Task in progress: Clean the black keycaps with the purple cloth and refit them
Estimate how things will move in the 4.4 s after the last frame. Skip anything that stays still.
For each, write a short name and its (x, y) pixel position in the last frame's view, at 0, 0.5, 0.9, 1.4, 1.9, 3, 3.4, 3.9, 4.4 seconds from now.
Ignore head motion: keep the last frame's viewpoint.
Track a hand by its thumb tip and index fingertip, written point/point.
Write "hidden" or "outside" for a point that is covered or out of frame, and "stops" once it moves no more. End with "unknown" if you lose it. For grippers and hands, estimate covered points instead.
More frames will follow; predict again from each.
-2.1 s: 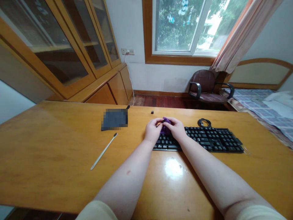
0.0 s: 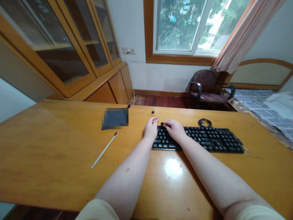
purple cloth: hidden hidden hidden (172, 122) (167, 123) (159, 132) (160, 132) (160, 132) (160, 129)
black keycap: (153, 112) (153, 112) (153, 112) (154, 112) (153, 114) (159, 124) stops
left hand: (156, 121)/(157, 118) (156, 121)/(159, 120) (155, 121)/(158, 120) (152, 114)/(150, 109) (154, 117)/(154, 113) (157, 127)/(157, 120) stops
right hand: (164, 125)/(161, 123) (163, 127)/(160, 127) (161, 129)/(160, 130) (171, 124)/(170, 119) (168, 120)/(166, 117) (160, 128)/(159, 122) (162, 126)/(161, 125) stops

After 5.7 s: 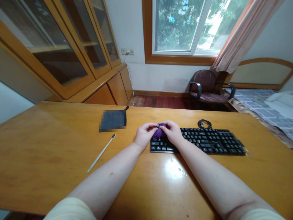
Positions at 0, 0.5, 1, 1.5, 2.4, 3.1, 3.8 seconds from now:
purple cloth: (159, 131) (160, 131) (160, 133) (161, 129) (167, 126) stops
left hand: (157, 128)/(157, 126) (155, 131)/(159, 127) (157, 131)/(159, 126) (156, 127)/(156, 123) (153, 126)/(155, 124) (153, 129)/(156, 126) (155, 128)/(154, 120)
right hand: (160, 127)/(159, 126) (158, 129)/(158, 126) (159, 128)/(160, 126) (164, 122)/(165, 121) (170, 119)/(171, 119) stops

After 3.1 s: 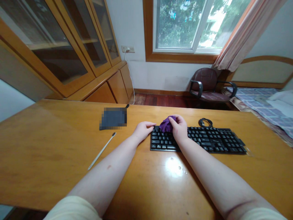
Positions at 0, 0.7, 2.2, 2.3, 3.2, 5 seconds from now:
black keyboard: (198, 139) (198, 139) (198, 139) (198, 139) (198, 139) (178, 129)
left hand: (154, 128)/(156, 125) (155, 126)/(154, 119) unknown

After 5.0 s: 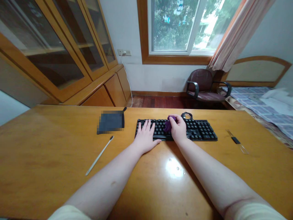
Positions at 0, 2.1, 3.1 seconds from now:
dark gray cloth with loop: (111, 121) (229, 127) (148, 125)
left hand: (160, 140)/(155, 124) (146, 136)/(136, 122) (146, 134)/(141, 125)

